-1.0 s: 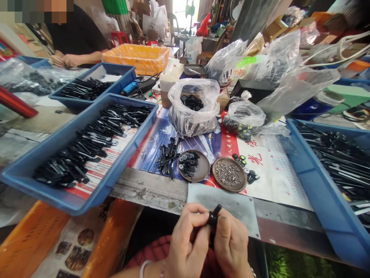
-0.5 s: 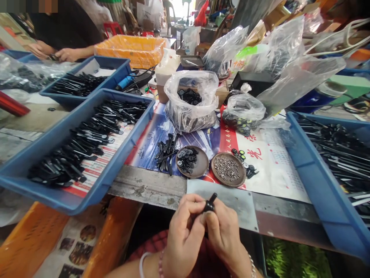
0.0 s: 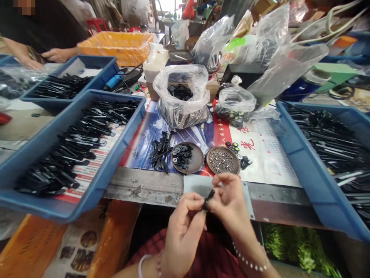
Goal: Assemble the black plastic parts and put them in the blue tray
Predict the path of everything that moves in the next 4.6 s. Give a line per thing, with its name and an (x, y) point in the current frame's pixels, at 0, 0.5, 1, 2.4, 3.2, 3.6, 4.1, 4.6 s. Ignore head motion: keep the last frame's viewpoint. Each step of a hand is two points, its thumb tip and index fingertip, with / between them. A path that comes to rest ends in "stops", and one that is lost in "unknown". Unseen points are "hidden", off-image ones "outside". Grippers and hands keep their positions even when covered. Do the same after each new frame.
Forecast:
black plastic compass with green hub: (206, 205) (198, 204) (201, 204) (198, 208) (181, 195) (181, 195) (188, 200) (187, 210)
left hand: (201, 211)/(205, 210) (194, 208)/(195, 205) (196, 213)/(197, 206) (192, 209)/(194, 206) (184, 194)/(183, 187) (185, 192)/(184, 188) (196, 209)/(197, 203) (192, 220)/(197, 216)
right hand: (206, 197)/(220, 184) (209, 196)/(220, 185) (196, 205)/(195, 213) (203, 207)/(198, 230) (181, 221)/(191, 229) (187, 221)/(190, 227) (188, 223)/(198, 237) (184, 236)/(193, 251)

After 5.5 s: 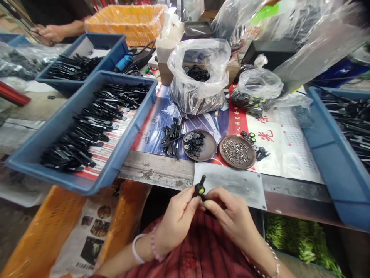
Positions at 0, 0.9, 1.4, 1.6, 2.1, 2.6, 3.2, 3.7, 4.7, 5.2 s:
black plastic compass with green hub: (199, 191) (203, 191) (193, 186) (189, 183) (192, 187) (192, 199) (189, 198) (184, 193) (180, 201) (183, 185)
left hand: (200, 198)/(208, 195) (195, 201)/(205, 181) (196, 189)/(197, 183) (194, 189)/(196, 181) (201, 196)/(202, 185) (196, 211)/(196, 217) (193, 210)/(196, 213) (159, 216)/(199, 193) (172, 239)/(192, 203) (190, 194)/(193, 186)
right hand: (202, 201)/(206, 206) (199, 192)/(201, 200) (193, 204)/(194, 213) (190, 206)/(196, 214) (193, 207)/(194, 219) (205, 220)/(217, 234) (201, 219)/(214, 234) (200, 214)/(204, 233) (193, 221)/(195, 239) (185, 204)/(195, 218)

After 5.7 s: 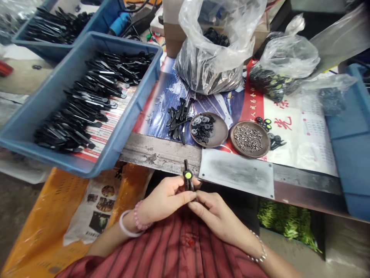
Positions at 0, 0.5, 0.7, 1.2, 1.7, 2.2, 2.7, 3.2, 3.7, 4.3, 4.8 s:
black plastic compass with green hub: (188, 181) (189, 178) (190, 177) (198, 180) (199, 178) (192, 171) (195, 176) (196, 182) (190, 178) (186, 190) (184, 181)
left hand: (195, 193)/(200, 185) (189, 192)/(196, 188) (193, 187)/(199, 182) (197, 192)/(202, 195) (196, 190)/(201, 194) (198, 180)/(201, 182) (198, 187)/(203, 188) (197, 193)/(203, 192) (199, 198)/(200, 188) (197, 207)/(200, 204) (185, 201)/(196, 191)
right hand: (189, 203)/(200, 214) (199, 201)/(212, 214) (189, 200)/(190, 212) (198, 184)/(209, 196) (196, 182)/(204, 188) (195, 194)/(200, 206) (203, 207)/(215, 217) (207, 209)/(224, 219) (191, 207)/(196, 220) (202, 211)/(224, 218) (189, 207)/(196, 221)

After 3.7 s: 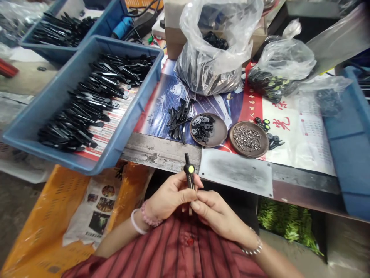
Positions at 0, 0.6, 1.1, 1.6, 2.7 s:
black plastic compass with green hub: (190, 176) (186, 188) (184, 179) (199, 184) (175, 183)
left hand: (200, 195)/(200, 187) (197, 204)/(200, 201) (186, 198)/(197, 189) (202, 198)/(203, 192) (174, 180)/(172, 173)
right hand: (192, 204)/(196, 218) (203, 208)/(224, 216) (189, 204)/(196, 219) (207, 177)/(202, 175) (182, 203)/(189, 215)

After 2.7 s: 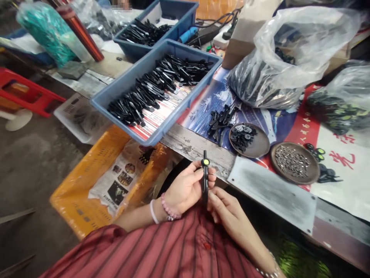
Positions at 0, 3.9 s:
left hand: (206, 171)/(206, 164) (241, 113)/(238, 112)

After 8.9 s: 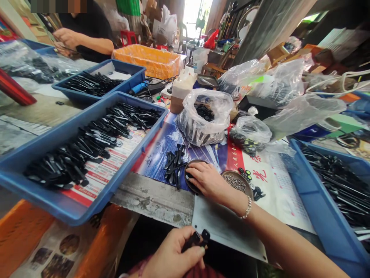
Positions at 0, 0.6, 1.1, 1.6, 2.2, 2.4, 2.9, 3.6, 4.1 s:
black plastic compass leg: (192, 240) (191, 234) (183, 237) (185, 237) (202, 238) (206, 243) (208, 247) (207, 249) (213, 249)
black plastic compass leg with round head: (205, 237) (202, 232) (195, 232) (197, 233) (215, 236) (219, 242) (223, 248) (219, 252) (220, 254)
small black plastic disc: hidden hidden hidden hidden (236, 230) (236, 233) (224, 242) (217, 242) hidden
left hand: (204, 249)/(203, 251) (204, 242)/(200, 246) (199, 242)/(194, 247) (200, 243)/(196, 246) (218, 245)/(212, 251) (222, 251)/(215, 256) (223, 258)/(219, 263) (223, 262)/(216, 264) (219, 244)/(213, 258)
right hand: (190, 179)/(186, 174) (211, 171)/(207, 170) (199, 172)/(193, 173) (204, 177)/(205, 179) (237, 226)/(230, 225) (236, 224)/(227, 223) (224, 234)/(215, 241) (219, 235)/(214, 247) (219, 235)/(217, 251)

